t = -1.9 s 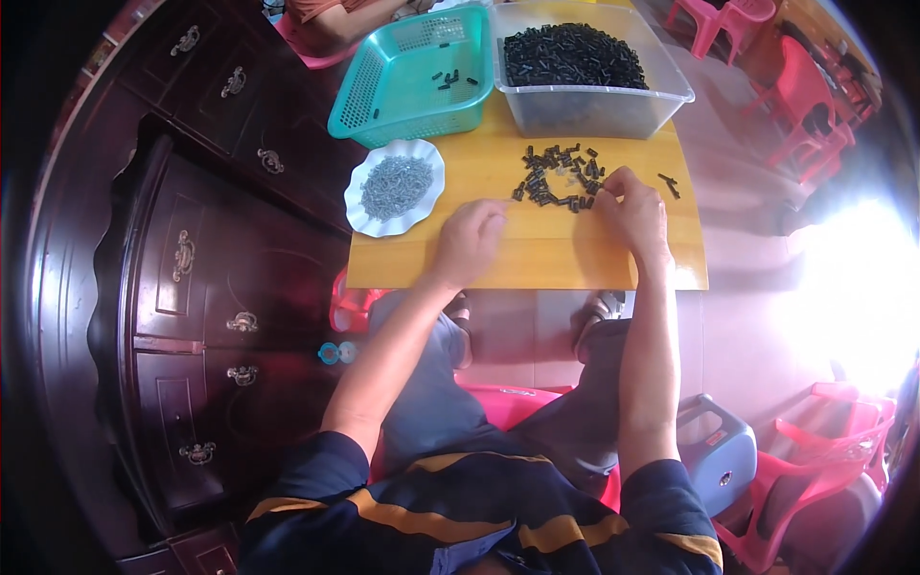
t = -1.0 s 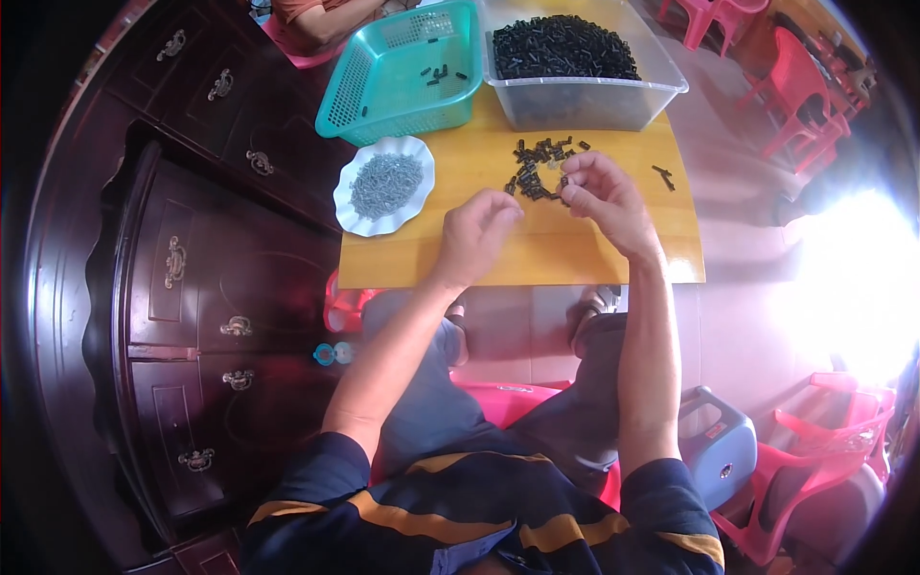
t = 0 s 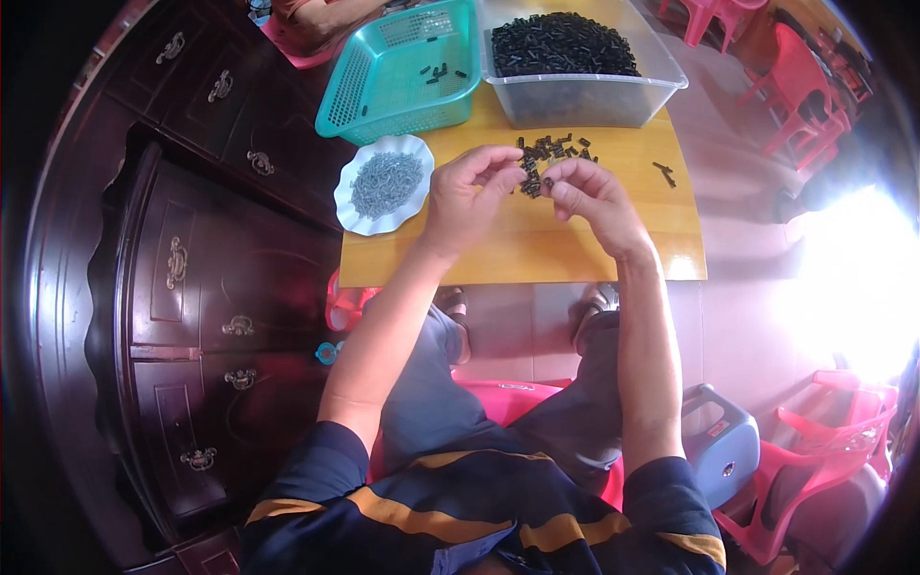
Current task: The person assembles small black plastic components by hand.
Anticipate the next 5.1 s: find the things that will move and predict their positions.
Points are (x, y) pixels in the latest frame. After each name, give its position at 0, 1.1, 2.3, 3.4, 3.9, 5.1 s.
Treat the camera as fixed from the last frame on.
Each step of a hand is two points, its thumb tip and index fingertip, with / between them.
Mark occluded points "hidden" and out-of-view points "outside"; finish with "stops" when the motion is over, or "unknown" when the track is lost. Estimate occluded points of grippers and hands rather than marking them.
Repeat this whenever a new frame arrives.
small black plastic component: (548, 183) (570, 175) (527, 198) (524, 187) (527, 199) (525, 195)
left hand: (523, 181)/(520, 163) (518, 195)/(511, 193) (513, 193)/(514, 190) (519, 200)/(521, 170) (518, 205)/(528, 181) (518, 206)/(526, 178)
right hand: (553, 187)/(545, 181) (576, 179)/(572, 172) (529, 202)/(530, 197) (538, 187)/(519, 189) (541, 188)/(523, 199) (539, 189)/(524, 198)

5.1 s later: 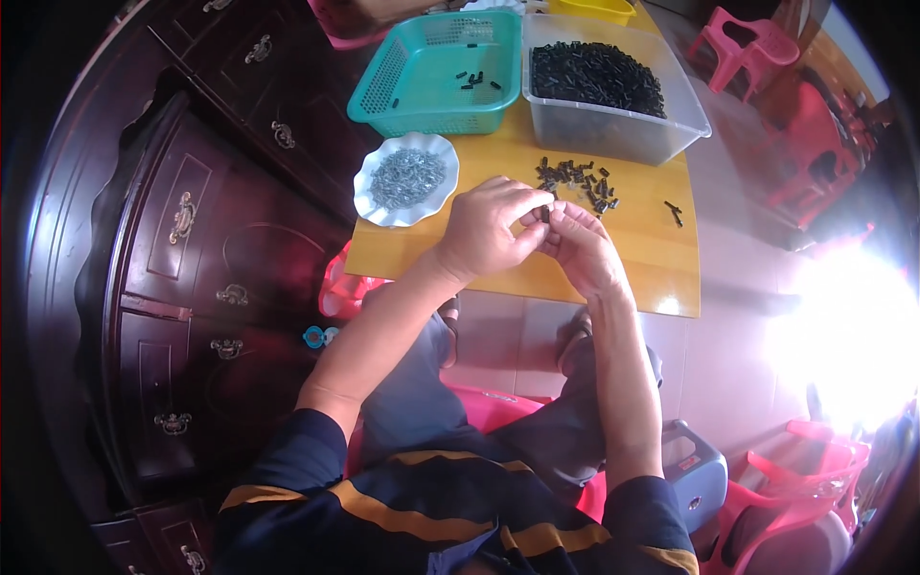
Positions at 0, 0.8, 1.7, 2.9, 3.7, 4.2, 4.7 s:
left hand: (537, 223)/(550, 198) (433, 80)/(435, 60) (356, 313)/(355, 311) (400, 314)/(402, 307) (377, 321)/(375, 309) (420, 361)/(424, 345) (537, 571)/(602, 538)
right hand: (559, 210)/(543, 216) (530, 230)/(519, 221) (575, 283)/(562, 282) (546, 313)/(538, 322) (597, 308)/(577, 296) (618, 274)/(592, 260) (625, 258)/(590, 228)

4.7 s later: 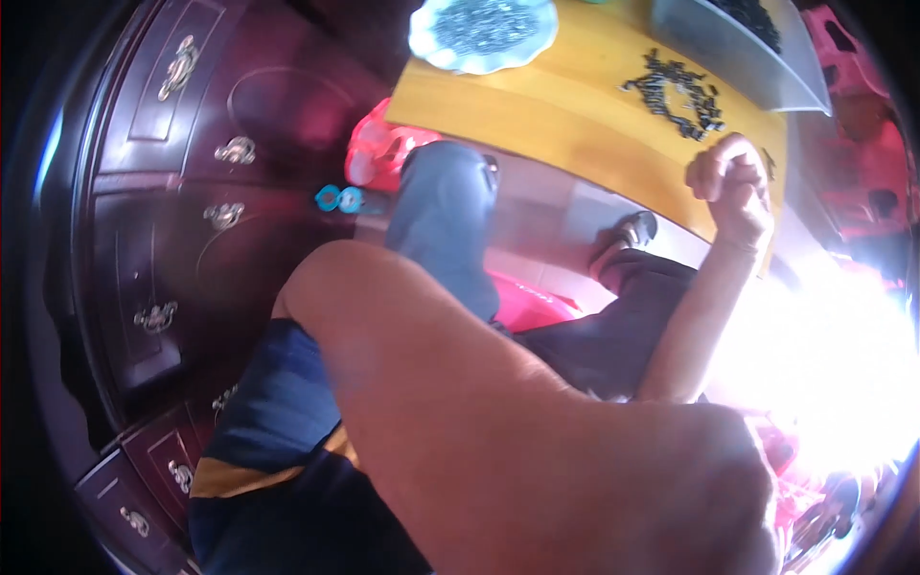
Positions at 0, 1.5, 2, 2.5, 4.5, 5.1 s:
small black plastic component: hidden (694, 137) (687, 136) hidden (646, 121) (645, 123)
left hand: (631, 562)/(706, 529) (607, 89)/(600, 88) (613, 103)/(613, 98) (613, 119)/(617, 114) (632, 116)/(637, 102) (630, 118)/(636, 102)
right hand: (738, 193)/(701, 143) (699, 143)/(699, 145) (693, 144)/(692, 136) (696, 149)/(696, 146) (659, 119)/(652, 118) (654, 127)/(653, 122)

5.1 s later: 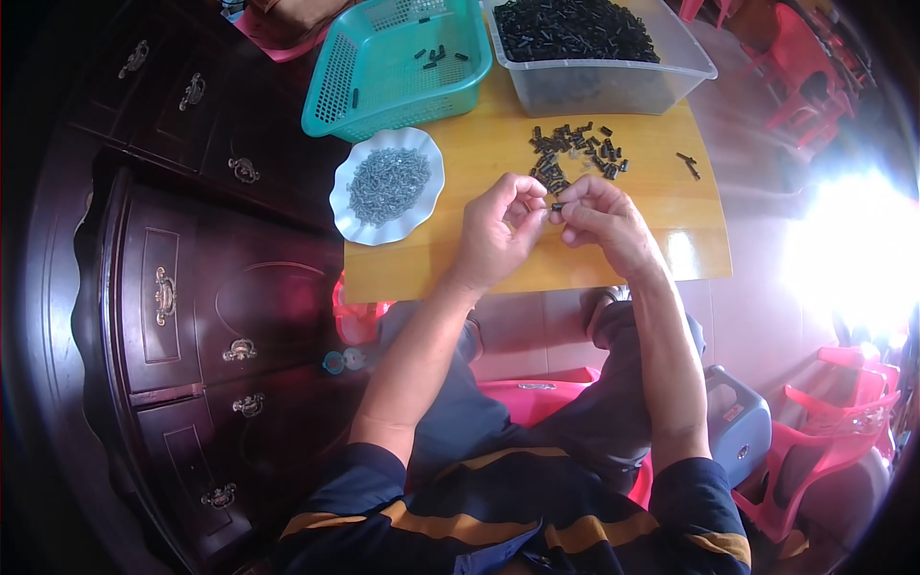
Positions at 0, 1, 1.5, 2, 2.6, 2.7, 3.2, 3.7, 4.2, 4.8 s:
small black plastic component: (558, 207) (556, 241) (622, 176) (612, 176) (572, 204) (570, 207) (560, 217) (553, 213) (562, 196) (565, 211)
small black plastic component: hidden (526, 184) (526, 187) (533, 196) (545, 211) (549, 213) (546, 218) (543, 214) (556, 198) (558, 212)
left hand: (542, 211)/(539, 196) (536, 235)/(532, 216) (524, 195)/(522, 180) (510, 193)/(512, 185) (534, 209)/(533, 191) (538, 212)/(538, 195) (536, 213)/(539, 197) (538, 205)/(539, 187) (549, 204)/(549, 172) (554, 216)/(565, 191)
right hand: (567, 207)/(566, 201) (564, 235)/(561, 235) (629, 173)/(621, 172) (616, 172)/(612, 171) (575, 197)/(571, 198) (573, 200)/(570, 201) (563, 211)/(560, 210) (556, 210)/(553, 209) (564, 196)/(553, 197) (570, 193)/(544, 195)

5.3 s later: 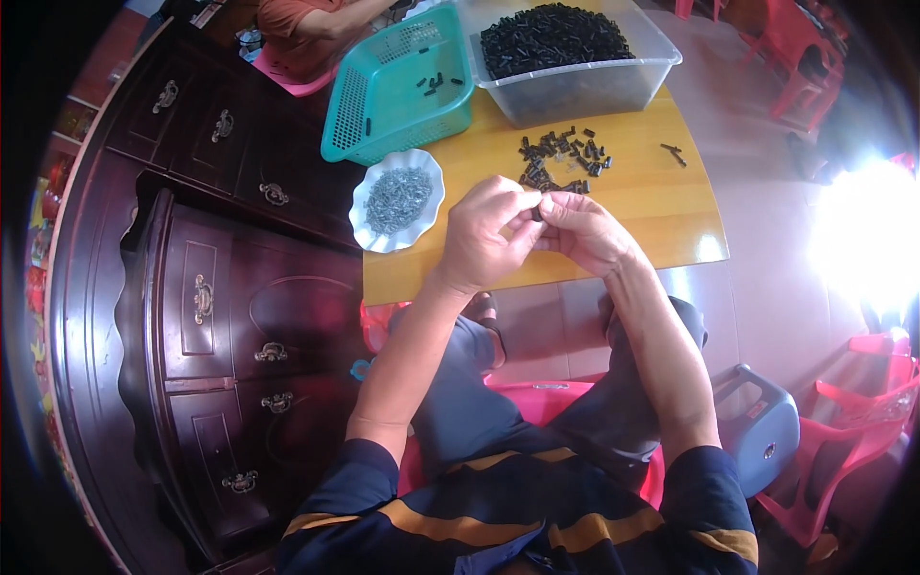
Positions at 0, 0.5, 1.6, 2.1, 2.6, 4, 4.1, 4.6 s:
small black plastic component: (536, 214) (535, 211) (527, 238) (412, 99) stops
small black plastic component: (535, 216) (533, 212) (526, 238) hidden hidden hidden hidden hidden
left hand: (533, 219)/(541, 199) (532, 218)/(538, 197) (530, 252)/(531, 233) (415, 127)/(410, 92) (512, 199)/(509, 185) (530, 176)/(529, 167) (544, 176)/(546, 166) (550, 175)/(555, 174)
right hand: (548, 199)/(525, 212) (547, 201)/(525, 212) (532, 238)/(540, 247) (580, 186)/(581, 193) (592, 191)/(595, 189) (596, 183)/(595, 177) (594, 184)/(593, 178) (595, 189)/(599, 187)

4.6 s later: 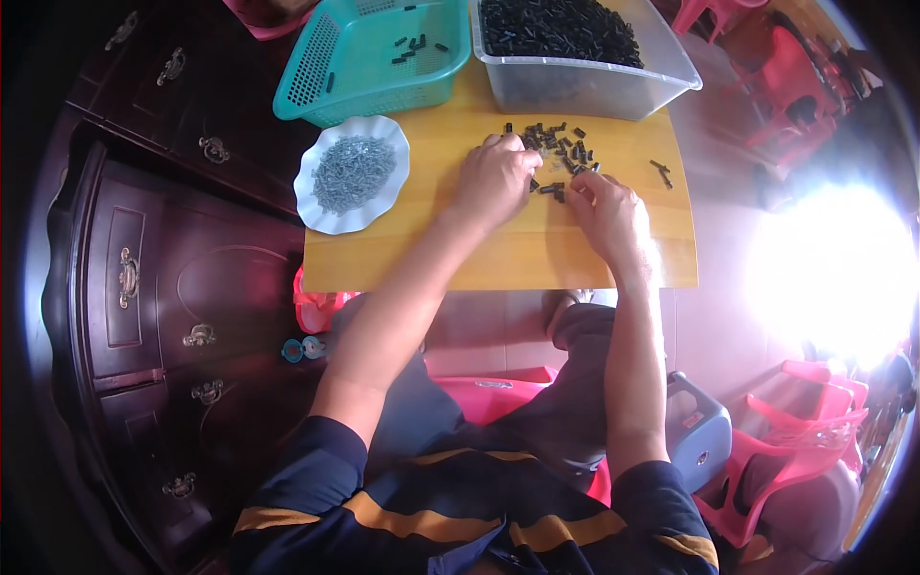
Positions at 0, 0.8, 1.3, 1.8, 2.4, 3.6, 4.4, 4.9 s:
small black plastic component: hidden hidden (553, 222) (535, 213) (540, 189) (555, 184) (585, 167) (602, 165)
left hand: (528, 169)/(533, 169) (537, 175)/(538, 174) (538, 173)/(531, 171) (525, 125)/(523, 126) (514, 168)/(523, 159) (539, 180)/(543, 155) (522, 215)/(516, 206) (520, 209)/(515, 201)
right hand: (576, 193)/(579, 191) (586, 206)/(582, 199) (563, 226)/(562, 218) (546, 220)/(546, 210) (545, 192)/(545, 190) (567, 179)/(562, 180) (602, 165)/(593, 162) (616, 164)/(606, 158)

